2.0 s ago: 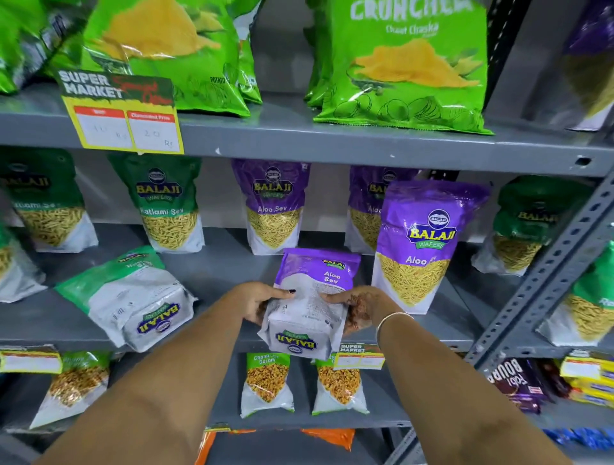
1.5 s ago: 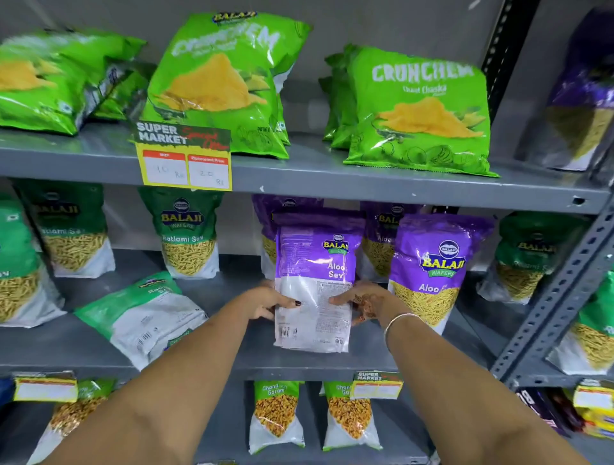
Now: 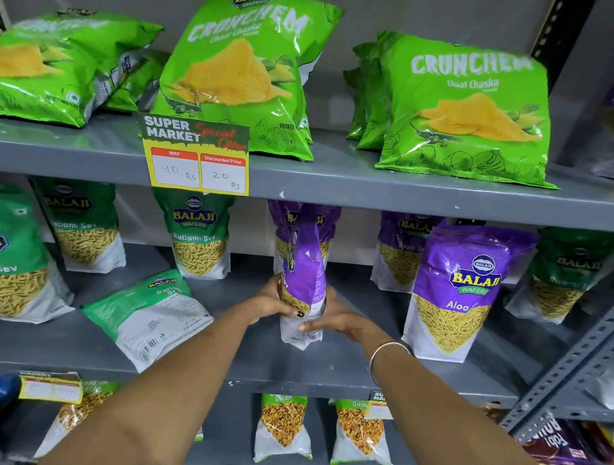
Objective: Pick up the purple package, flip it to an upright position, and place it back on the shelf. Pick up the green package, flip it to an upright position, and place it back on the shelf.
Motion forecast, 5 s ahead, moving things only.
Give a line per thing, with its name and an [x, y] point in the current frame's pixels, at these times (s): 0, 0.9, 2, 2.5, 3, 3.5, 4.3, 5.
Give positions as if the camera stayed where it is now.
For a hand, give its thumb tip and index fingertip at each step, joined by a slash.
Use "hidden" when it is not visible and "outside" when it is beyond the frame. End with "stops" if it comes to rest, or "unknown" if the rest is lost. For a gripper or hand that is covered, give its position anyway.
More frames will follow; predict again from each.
green Balaji Ratlami Sev pouch: [151, 316] [151, 316] [151, 316] [151, 316] [149, 323] [130, 298] [169, 260] [167, 261]
left hand: [294, 318]/[288, 280] [283, 306]/[276, 284] [264, 299]/[250, 287] [127, 304]/[110, 316] [135, 315]/[125, 323] [121, 291]/[119, 291] [151, 270]/[144, 245] [126, 287]/[144, 279]
right hand: [296, 331]/[310, 292] [326, 308]/[325, 290] [321, 341]/[331, 347] [205, 293]/[219, 297] [182, 311]/[194, 317] [168, 308]/[180, 307] [185, 302]/[208, 284] [181, 306]/[203, 289]

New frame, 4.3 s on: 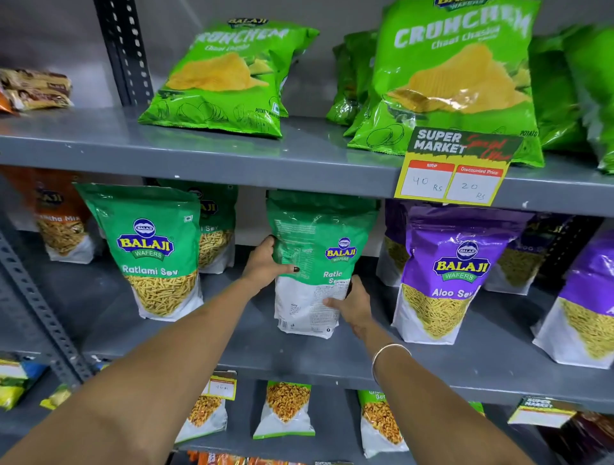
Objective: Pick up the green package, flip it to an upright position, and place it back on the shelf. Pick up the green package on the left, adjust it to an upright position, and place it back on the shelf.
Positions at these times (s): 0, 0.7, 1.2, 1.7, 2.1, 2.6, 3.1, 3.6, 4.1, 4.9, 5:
green Balaji Ratlami Sev pouch: [150, 252] [150, 252] [150, 252] [150, 252] [150, 252] [150, 252] [150, 252] [150, 252] [163, 250] [136, 278] [134, 278]
left hand: [296, 274]/[284, 249] [268, 289]/[278, 281] [288, 305]/[285, 279] [285, 299]/[277, 279] [289, 298]/[278, 280] [294, 300]/[281, 281] [293, 305]/[278, 285] [154, 330]/[140, 335] [152, 306]/[146, 283] [129, 337]/[126, 308] [126, 339]/[125, 310]
right hand: [324, 304]/[339, 286] [319, 308]/[336, 291] [290, 320]/[317, 284] [307, 319]/[317, 281] [331, 313]/[327, 279] [322, 312]/[321, 281] [323, 318]/[326, 307] [233, 330]/[235, 333] [164, 301]/[181, 275] [144, 334]/[164, 307] [145, 335]/[164, 308]

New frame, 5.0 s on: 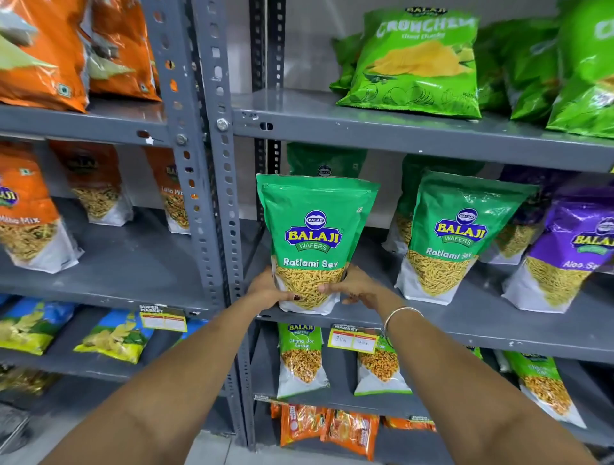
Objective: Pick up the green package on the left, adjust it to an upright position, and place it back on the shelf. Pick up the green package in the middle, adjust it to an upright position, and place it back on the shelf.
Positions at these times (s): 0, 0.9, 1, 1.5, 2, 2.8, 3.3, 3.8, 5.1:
green Balaji Ratlami Sev pouch: [454, 238] [454, 238] [454, 238] [454, 238] [454, 238] [460, 251] [461, 254] [458, 255] [455, 257]
left hand: [294, 298]/[279, 274] [298, 297]/[286, 269] [298, 296]/[287, 269] [293, 306]/[275, 290] [411, 286]/[386, 265] [441, 308]/[413, 286] [441, 313]/[415, 289] [440, 314]/[413, 288] [492, 307]/[480, 272]
right hand: [323, 292]/[324, 272] [320, 289]/[329, 272] [320, 289]/[330, 272] [354, 296]/[367, 282] [463, 295]/[467, 277] [468, 305]/[459, 281] [470, 309]/[462, 287] [473, 309]/[464, 286] [530, 321]/[536, 321]

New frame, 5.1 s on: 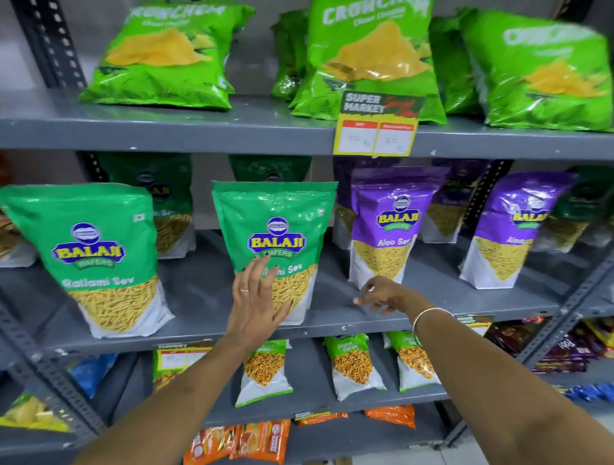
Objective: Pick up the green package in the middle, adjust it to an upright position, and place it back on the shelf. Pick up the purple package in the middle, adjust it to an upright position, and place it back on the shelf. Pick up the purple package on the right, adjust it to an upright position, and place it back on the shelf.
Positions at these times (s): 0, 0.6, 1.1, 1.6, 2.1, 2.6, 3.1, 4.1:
purple Balaji Aloo Sev pouch: [390, 228] [384, 227] [390, 238] [401, 246] [402, 247] [407, 247] stops
purple Balaji Aloo Sev pouch: [513, 230] [513, 230] [513, 230] [513, 230] [513, 230] [513, 230] [513, 230] [519, 242]
left hand: [295, 298]/[280, 265] [374, 282]/[358, 263] [380, 293]/[365, 277] [389, 302]/[366, 286] [389, 304]/[363, 288] [392, 299]/[356, 266] [490, 291]/[453, 261] [512, 294]/[483, 283]
right hand: [355, 302]/[365, 301] [400, 278]/[396, 259] [400, 290]/[397, 273] [407, 302]/[403, 282] [408, 301]/[403, 281] [440, 299]/[441, 285] [529, 276]/[535, 262] [536, 291]/[525, 271]

